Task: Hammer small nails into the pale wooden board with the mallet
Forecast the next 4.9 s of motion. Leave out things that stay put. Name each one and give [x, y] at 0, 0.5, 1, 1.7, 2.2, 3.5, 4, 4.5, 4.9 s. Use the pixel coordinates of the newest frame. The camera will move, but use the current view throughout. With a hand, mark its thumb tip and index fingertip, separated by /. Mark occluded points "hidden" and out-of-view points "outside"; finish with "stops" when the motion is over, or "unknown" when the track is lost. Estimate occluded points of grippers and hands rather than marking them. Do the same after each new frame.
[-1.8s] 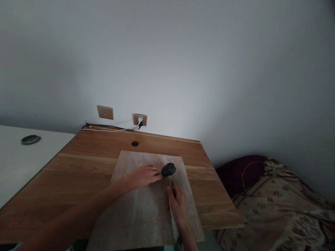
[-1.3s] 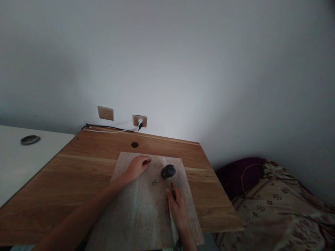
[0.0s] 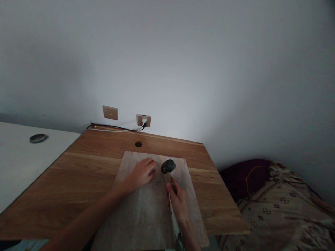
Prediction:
left hand: [153, 171]/[158, 167] [156, 181]/[161, 183] [154, 181]/[156, 182] [143, 163]/[144, 166] [148, 164]/[152, 165] [149, 169]/[153, 160] [160, 187]/[160, 190] [150, 165]/[154, 166] [143, 161]/[146, 159]
right hand: [167, 181]/[165, 185] [171, 187]/[169, 185] [172, 187]/[169, 185] [171, 187]/[169, 187] [171, 187]/[169, 188] [163, 182]/[161, 181] [171, 187]/[170, 184] stops

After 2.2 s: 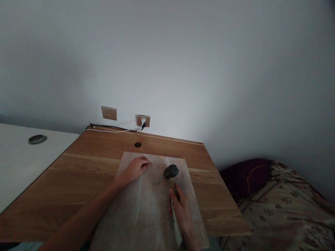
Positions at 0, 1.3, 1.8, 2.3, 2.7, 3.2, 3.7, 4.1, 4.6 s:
black rubber mallet with white handle: [173, 194] [165, 189] [174, 194] [174, 194] [174, 194] [174, 194] [168, 190] [151, 182] [152, 183]
left hand: [147, 165]/[151, 166] [149, 169]/[152, 161] [159, 188]/[159, 191] [150, 166]/[154, 167] [143, 162]/[145, 160] [139, 163]/[143, 161] [141, 163]/[144, 164] [139, 165]/[144, 155] [139, 165]/[144, 156]
right hand: [171, 188]/[168, 189] [162, 183]/[160, 182] [171, 188]/[170, 185] [171, 188]/[169, 188] [171, 188]/[168, 190] [171, 188]/[168, 191] [164, 184]/[162, 189] [146, 174]/[145, 172] [148, 178]/[147, 175]

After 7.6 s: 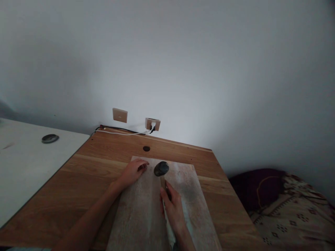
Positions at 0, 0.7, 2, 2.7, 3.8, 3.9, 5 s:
black rubber mallet with white handle: [165, 194] [155, 190] [171, 208] [171, 208] [160, 201] [161, 202] [194, 206]
pale wooden board: [159, 204] [159, 204] [173, 204] [216, 207] [158, 194] [157, 197] [157, 197]
left hand: [145, 169]/[148, 167] [142, 170]/[148, 161] [140, 204]/[144, 191] [192, 236]/[200, 216] [120, 220]/[129, 202] [120, 220]/[130, 202] [139, 161]/[143, 160]
right hand: [162, 188]/[158, 188] [149, 182]/[147, 184] [189, 227]/[190, 213] outside/[257, 235] [153, 216]/[151, 197] [155, 215]/[153, 199] [185, 159]/[181, 161]

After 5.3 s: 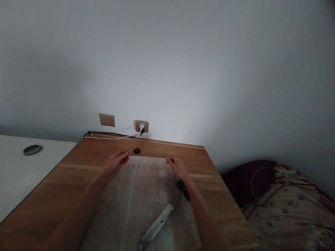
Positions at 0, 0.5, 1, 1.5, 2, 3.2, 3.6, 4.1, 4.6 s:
pale wooden board: [144, 202] [144, 202] [144, 202] [144, 202] [144, 202] [144, 202] [144, 202] [144, 199] [131, 196]
bunch of small nails: hidden hidden hidden [162, 163] hidden [157, 176] [156, 184] [156, 194] [156, 194]
left hand: [129, 154]/[129, 156] [135, 165]/[134, 167] [138, 166]/[136, 168] [140, 154]/[138, 161] [145, 167]/[144, 169] [155, 161]/[163, 164] [135, 172]/[140, 172] [99, 209]/[100, 200] [83, 205]/[87, 202]
right hand: [165, 159]/[167, 165] [163, 164]/[162, 166] [154, 165]/[158, 168] [161, 154]/[160, 161] [151, 165]/[151, 166] [160, 169]/[157, 168] [151, 167]/[148, 171] [191, 206]/[190, 202] [175, 211]/[178, 201]

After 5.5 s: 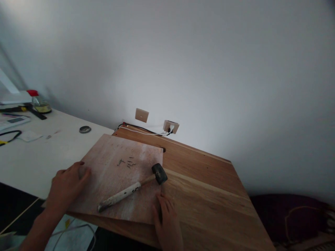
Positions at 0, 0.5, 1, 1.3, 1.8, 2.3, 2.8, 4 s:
black rubber mallet with white handle: [136, 186] [136, 186] [193, 224] [213, 234] [208, 218] [204, 215] [206, 217] [204, 206]
pale wooden board: [121, 176] [161, 200] stops
left hand: [89, 168]/[82, 165] [124, 190]/[124, 185] [164, 183]/[168, 183] [168, 182]/[170, 185] [173, 193]/[175, 194] [192, 176]/[195, 177] [191, 177]/[195, 174] [190, 178]/[197, 174]
right hand: [156, 206]/[155, 196] [215, 231]/[210, 227] [197, 215]/[196, 211] [213, 221]/[207, 215] [206, 207]/[205, 201] [205, 207]/[205, 198] [205, 203]/[200, 203] [202, 193]/[197, 192]

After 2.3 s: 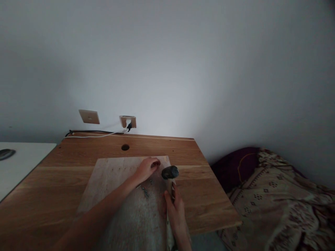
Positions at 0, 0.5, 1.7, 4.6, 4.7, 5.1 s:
black rubber mallet with white handle: [170, 197] [164, 197] [141, 187] hidden hidden [136, 174]
left hand: [157, 166]/[160, 166] [156, 167]/[160, 162] [156, 168]/[161, 162] [150, 167]/[154, 167] stops
right hand: [168, 190]/[170, 181] [165, 187]/[165, 188] [162, 179]/[161, 179] unknown

